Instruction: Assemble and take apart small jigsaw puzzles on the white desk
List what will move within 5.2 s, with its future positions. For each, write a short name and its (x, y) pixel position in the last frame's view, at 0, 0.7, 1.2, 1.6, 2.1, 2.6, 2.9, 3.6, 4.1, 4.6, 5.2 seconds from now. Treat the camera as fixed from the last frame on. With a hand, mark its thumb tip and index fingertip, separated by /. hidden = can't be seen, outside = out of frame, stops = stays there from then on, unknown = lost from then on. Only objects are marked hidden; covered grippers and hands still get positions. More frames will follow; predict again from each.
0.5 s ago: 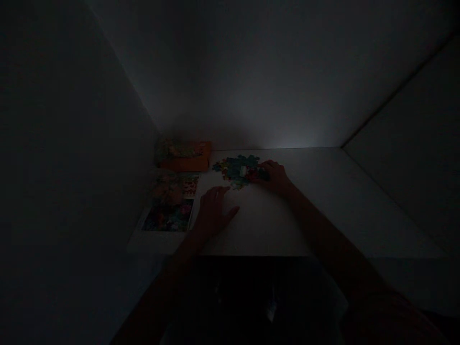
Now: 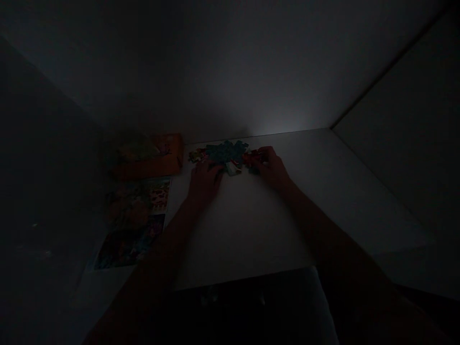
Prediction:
jigsaw piece, pale green with teal back: hidden hidden (220, 193) (218, 211) (218, 211) (218, 211) (218, 211) (218, 211) (218, 211) (218, 211) (222, 218)
orange and pale green jigsaw piece: hidden (246, 172) (246, 172) (247, 177) (238, 212) (238, 211) (238, 211) (238, 211) (238, 211) (242, 202) (246, 204)
red jigsaw piece: hidden hidden hidden hidden (239, 197) (246, 188) (243, 191) (298, 163) stops
pale green jigsaw piece with red spots: hidden (212, 181) (221, 189) (229, 196) (214, 184) stops
left hand: (220, 174)/(223, 167) (209, 162)/(206, 161) (224, 183)/(221, 181) (227, 190)/(230, 185) (209, 169)/(208, 164) (209, 167)/(208, 164) (209, 167)/(208, 164) (211, 168)/(208, 164) (214, 171)/(213, 167) (212, 167)/(210, 164) (208, 161)/(203, 159)
right hand: (251, 160)/(256, 153) (253, 157)/(254, 150) (250, 162)/(251, 155) (249, 165)/(250, 157) (239, 196)/(239, 191) (243, 181)/(244, 181) (242, 185)/(245, 186) (304, 152)/(308, 150) (256, 182)/(257, 170) (246, 202)/(246, 193) (225, 226)/(224, 209)

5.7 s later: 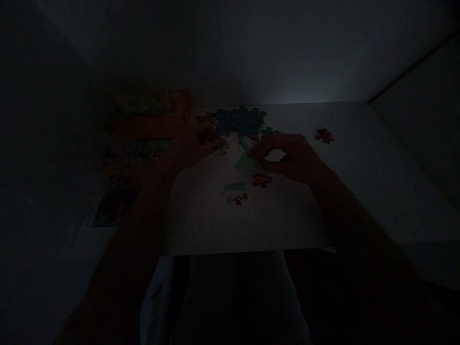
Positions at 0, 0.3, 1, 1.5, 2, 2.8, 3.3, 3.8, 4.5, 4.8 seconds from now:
jigsaw piece, pale green with teal back: (247, 163) (234, 170) (234, 170) (234, 170) (234, 170) (234, 170) (234, 170) (234, 170) (234, 170) hidden
pale green jigsaw piece: (223, 147) (221, 146) (240, 190) stops
green jigsaw piece with red and white stripe: (248, 142) (248, 142) (248, 142) (244, 144) (240, 146) (235, 177) stops
jigsaw piece, yellow-orange with teal back: hidden hidden hidden hidden (262, 136) (241, 148) (254, 133) (272, 131) (300, 128) (312, 127)
jigsaw piece, yellow and pink with teal back: (270, 133) (270, 133) (270, 133) (270, 133) (270, 133) (270, 133) (270, 133) (270, 133) (269, 132) (242, 168)
left hand: (225, 144)/(216, 144) (223, 155)/(214, 142) (235, 158)/(234, 153) (227, 145)/(226, 143) (229, 151)/(226, 144) (226, 131)/(220, 140) (227, 135)/(220, 142) (223, 139)/(221, 141) stops
right hand: (255, 165)/(254, 159) (269, 155)/(257, 156) (252, 147)/(260, 140) (250, 148)/(255, 140) (249, 153)/(247, 145) (245, 156)/(249, 142) (256, 139)/(262, 126) (294, 133)/(296, 125) (277, 135)/(273, 133) (274, 143)/(267, 137)

